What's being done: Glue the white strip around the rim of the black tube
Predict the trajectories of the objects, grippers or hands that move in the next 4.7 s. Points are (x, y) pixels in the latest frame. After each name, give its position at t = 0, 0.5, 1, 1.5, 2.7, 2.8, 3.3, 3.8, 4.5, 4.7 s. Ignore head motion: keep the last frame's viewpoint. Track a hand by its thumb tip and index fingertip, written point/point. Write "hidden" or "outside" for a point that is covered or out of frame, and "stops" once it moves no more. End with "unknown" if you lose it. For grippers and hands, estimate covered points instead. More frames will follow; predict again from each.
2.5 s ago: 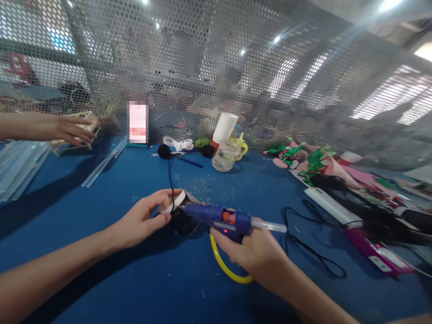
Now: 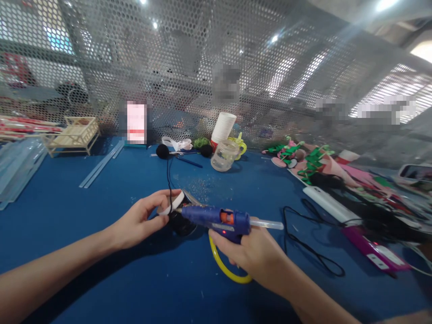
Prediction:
black yarn-wrapped cup with white rim: (181, 216) (182, 214) (182, 215) (181, 214) (178, 228) (178, 226) (182, 233) (185, 241) (180, 230) (184, 226)
blue hot glue gun: (220, 220) (222, 202) (222, 214) (221, 199) (221, 192) stops
left hand: (173, 214)/(163, 219) (173, 213)/(163, 219) (172, 214)/(163, 220) (171, 214)/(161, 219) (166, 226)/(165, 232) (166, 225)/(164, 229) (177, 223)/(165, 228) (175, 225)/(172, 233) (168, 209)/(174, 206) (165, 189)/(163, 194)
right hand: (213, 229)/(220, 241) (213, 212)/(232, 237) (212, 226)/(220, 241) (213, 210)/(220, 226) (166, 196)/(168, 212) (172, 195)/(172, 205) (201, 201)/(197, 199) (202, 208)/(209, 214) (199, 215)/(209, 219) (199, 213)/(208, 219)

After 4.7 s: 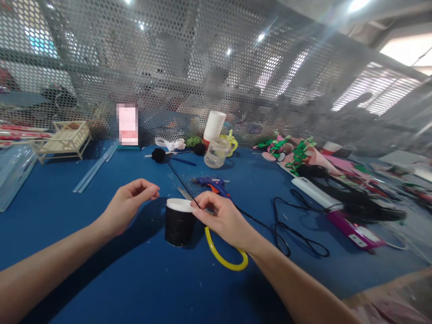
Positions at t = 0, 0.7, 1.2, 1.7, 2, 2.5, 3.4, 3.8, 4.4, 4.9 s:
black yarn-wrapped cup with white rim: (180, 222) (175, 224) (172, 228) (173, 229) (175, 220) (173, 222) (172, 205) stops
blue hot glue gun: (213, 185) (213, 185) (213, 185) (213, 185) (213, 186) (212, 182) (209, 205) (207, 207) stops
left hand: (159, 188)/(158, 193) (159, 191)/(160, 191) (174, 219)/(176, 211) (173, 220)/(171, 227) (172, 215)/(166, 222) (166, 218)/(158, 224) (166, 202)/(168, 205) (166, 203)/(159, 211) (166, 204)/(161, 211) (165, 206)/(157, 213)
right hand: (194, 209)/(202, 214) (187, 210)/(196, 215) (183, 211)/(191, 217) (182, 212)/(184, 211) (227, 177)/(216, 179) (220, 190)/(219, 185) (202, 212)/(206, 218) (201, 216)/(199, 218) stops

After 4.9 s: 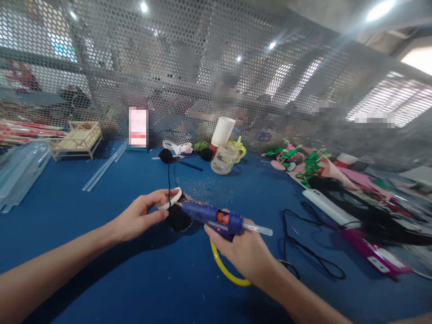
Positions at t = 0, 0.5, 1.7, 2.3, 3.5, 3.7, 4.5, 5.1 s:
blue hot glue gun: (215, 217) (219, 214) (219, 213) (221, 205) (218, 216) (213, 223) (220, 204) (221, 205)
left hand: (172, 210)/(164, 217) (170, 210)/(160, 216) (169, 213)/(159, 216) (169, 216)/(158, 215) (170, 214)/(159, 216) (171, 212)/(160, 215) (168, 218)/(158, 215) (168, 218)/(158, 217)
right hand: (210, 222)/(207, 226) (210, 222)/(207, 225) (207, 224)/(210, 229) (212, 214)/(224, 228) (210, 223)/(211, 228) (206, 230)/(208, 234) (212, 213)/(223, 227) (212, 213)/(222, 226)

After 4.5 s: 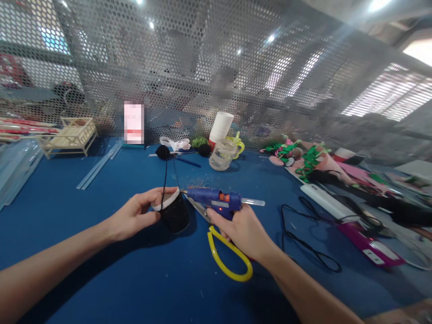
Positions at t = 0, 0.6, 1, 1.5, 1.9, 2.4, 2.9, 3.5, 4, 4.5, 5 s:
black yarn-wrapped cup with white rim: (173, 212) (174, 212) (174, 212) (172, 215) (172, 213) (173, 213) (169, 217) (168, 223) (167, 222) (168, 225) (168, 227)
blue hot glue gun: (217, 201) (218, 202) (217, 206) (209, 220) (218, 206) (218, 191) (216, 183) (215, 190) stops
black yarn ball with loose strand: (163, 152) (163, 152) (163, 152) (163, 152) (163, 152) (163, 152) (163, 152) (157, 154) (160, 164) (170, 164) (170, 165)
left hand: (164, 216)/(153, 214) (163, 216)/(153, 215) (166, 215)/(155, 214) (167, 212)/(156, 213) (166, 213)/(155, 213) (166, 213)/(155, 213) (157, 220)/(155, 221) (158, 221)/(158, 224) (161, 215)/(164, 216) (159, 215)/(167, 213) (158, 214)/(162, 213)
right hand: (209, 210)/(220, 224) (208, 210)/(219, 223) (208, 215)/(215, 224) (201, 227)/(204, 232) (208, 217)/(217, 228) (211, 201)/(220, 217) (216, 183)/(220, 195) (159, 190)/(161, 204) (188, 194)/(193, 199) (190, 199)/(194, 203) (192, 202)/(200, 207)

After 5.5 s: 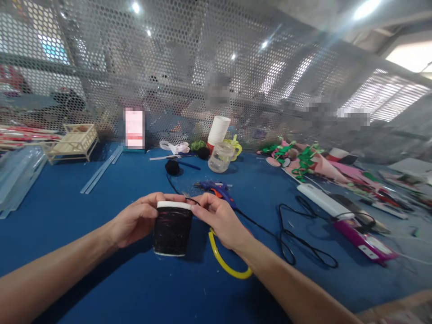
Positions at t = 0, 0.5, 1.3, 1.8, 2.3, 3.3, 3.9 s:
black yarn-wrapped cup with white rim: (172, 229) (177, 229) (173, 234) (172, 231) (162, 224) (172, 233) (178, 216)
blue hot glue gun: (218, 190) (218, 190) (218, 190) (218, 190) (218, 190) (218, 190) (233, 174)
black yarn ball with loose strand: (173, 167) (173, 167) (173, 167) (173, 167) (163, 168) (142, 169) (142, 169)
left hand: (162, 214)/(169, 211) (177, 227)/(180, 219) (178, 223)/(174, 227) (173, 220)/(170, 227) (164, 213)/(161, 217) (172, 223)/(164, 225) (171, 214)/(168, 222)
right hand: (192, 208)/(201, 211) (189, 212)/(195, 217) (184, 215)/(192, 221) (183, 190)/(188, 189) (180, 153)/(174, 152) (210, 177)/(211, 181) (225, 191)/(224, 189)

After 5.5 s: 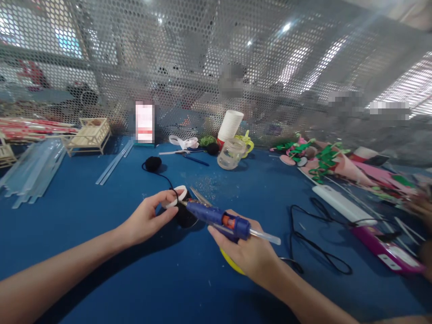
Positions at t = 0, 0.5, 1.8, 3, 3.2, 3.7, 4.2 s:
blue hot glue gun: (220, 221) (221, 221) (224, 214) (218, 219) (224, 207) stops
left hand: (178, 206)/(173, 211) (175, 209)/(166, 213) (174, 214)/(169, 214) (173, 214)/(167, 214) (173, 214)/(177, 207) stops
right hand: (211, 228)/(212, 226) (212, 226)/(211, 228) (213, 221)/(217, 230) (208, 226)/(208, 226) (212, 216)/(216, 224) stops

